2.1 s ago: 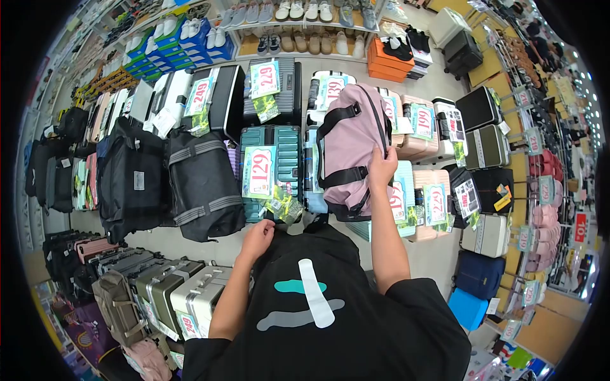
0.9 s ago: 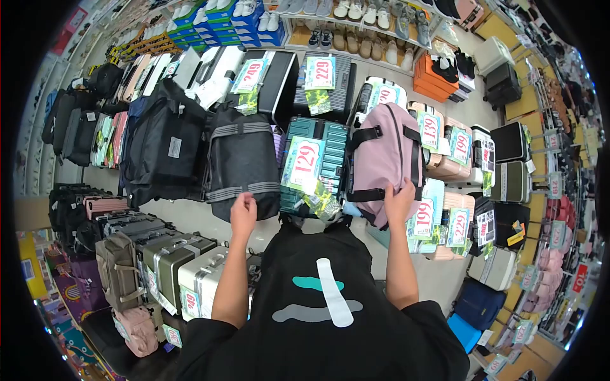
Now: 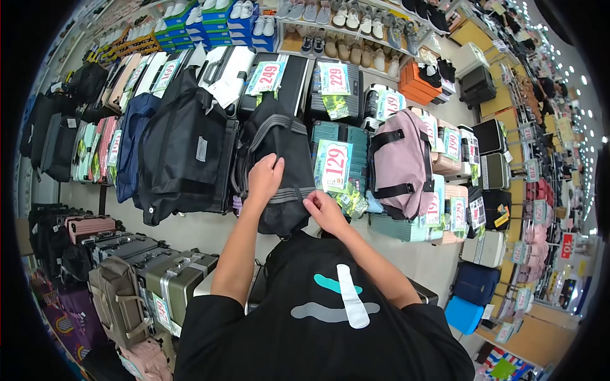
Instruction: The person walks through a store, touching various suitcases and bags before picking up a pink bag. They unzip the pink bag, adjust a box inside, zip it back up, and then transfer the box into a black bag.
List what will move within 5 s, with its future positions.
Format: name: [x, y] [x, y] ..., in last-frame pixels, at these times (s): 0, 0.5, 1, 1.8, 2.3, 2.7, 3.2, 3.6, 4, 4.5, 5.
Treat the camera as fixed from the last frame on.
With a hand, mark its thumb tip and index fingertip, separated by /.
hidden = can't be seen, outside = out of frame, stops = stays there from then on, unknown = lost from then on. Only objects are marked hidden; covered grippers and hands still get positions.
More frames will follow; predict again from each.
black duffel bag with gray straps: [279, 167] [331, 174] [327, 180] [318, 182] [320, 181] [315, 180] [316, 181] [314, 181] [319, 179] stops
left hand: [282, 159]/[273, 167] [330, 177]/[320, 179] [342, 185]/[338, 179] [281, 163]/[268, 158] [284, 165]/[281, 160] [302, 227]/[304, 219] [254, 186]/[250, 186] [253, 183]/[248, 178] [380, 161]/[377, 151] [383, 151]/[376, 148] [358, 150]/[354, 151]
right hand: [306, 202]/[310, 203] [314, 218]/[325, 201] [324, 213]/[328, 205] [358, 178]/[364, 171] [356, 183]/[363, 174] [353, 194]/[357, 186] [386, 156]/[385, 147] [382, 152]/[379, 148] [382, 150]/[381, 152] [383, 144]/[379, 145] [375, 153]/[373, 151]

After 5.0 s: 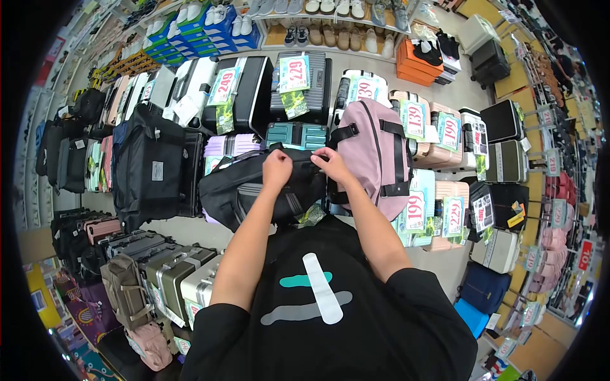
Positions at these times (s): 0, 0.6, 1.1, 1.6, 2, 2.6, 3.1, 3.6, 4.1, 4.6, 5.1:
black duffel bag with gray straps: [263, 187] [260, 190] [244, 193] [237, 197] [229, 199] [228, 199] [247, 196] stops
black LISEN shoebox: hidden hidden hidden [243, 194] [241, 193] [232, 199] [244, 190] [242, 182] [255, 178] [256, 177] [245, 177]
left hand: [287, 157]/[286, 158] [207, 193]/[207, 198] [207, 192]/[208, 196] [200, 197]/[202, 202] [234, 203]/[234, 200] [209, 170]/[207, 153] [212, 165]/[213, 165] [214, 179]/[211, 171] [210, 172]/[211, 173] [216, 181]/[212, 177] [215, 179]/[211, 174]
right hand: [312, 158]/[314, 155] [312, 156]/[316, 155] [240, 192]/[235, 181] [242, 209]/[242, 206] [244, 221]/[244, 217] [242, 235]/[248, 231] [262, 182]/[272, 170] [236, 160]/[243, 160] [220, 185]/[229, 180] [226, 175]/[232, 172] [275, 155]/[282, 155]

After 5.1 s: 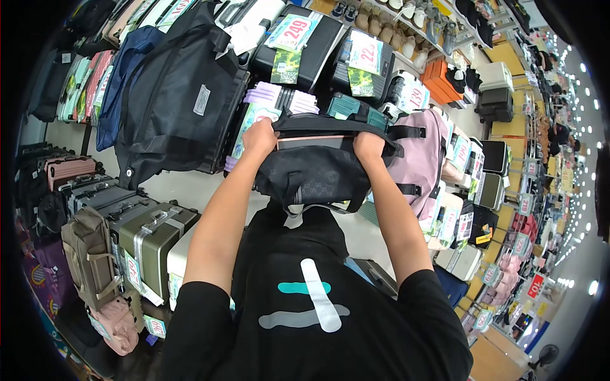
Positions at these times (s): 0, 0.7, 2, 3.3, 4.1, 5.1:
black duffel bag with gray straps: [317, 162] [325, 162] [330, 160] [327, 164] [323, 161] [327, 171]
black LISEN shoebox: [315, 143] [333, 141] [336, 142] hidden [327, 143] [329, 176]
left hand: [277, 134]/[270, 126] [313, 136]/[318, 132] [325, 129]/[313, 134] [351, 140]/[350, 131] [293, 135]/[284, 135] [304, 210]/[305, 211]
right hand: [355, 130]/[360, 132] [352, 133]/[356, 130] [350, 134]/[353, 133] [351, 131]/[350, 131] [358, 132]/[357, 125] [364, 211]/[366, 205]

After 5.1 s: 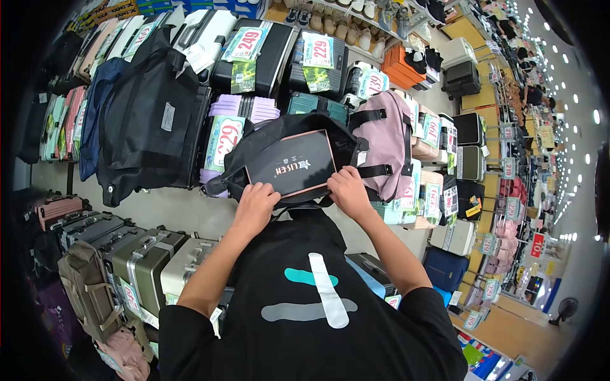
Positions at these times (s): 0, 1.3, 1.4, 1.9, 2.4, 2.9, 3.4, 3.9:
black duffel bag with gray straps: [288, 162] [287, 177] [287, 177] [289, 173] stops
left hand: [272, 202]/[273, 202] [278, 231]/[284, 226] [277, 230]/[283, 226] [271, 229]/[280, 224] [277, 215]/[280, 208] [216, 192]/[207, 178] [224, 197]/[219, 180] [217, 198]/[215, 189]
right hand: [332, 195]/[332, 188] [332, 228]/[321, 218] [331, 227]/[322, 218] [325, 219]/[327, 219] [336, 201]/[328, 186] [338, 166]/[340, 155] [249, 199]/[245, 189] [228, 196]/[228, 190]

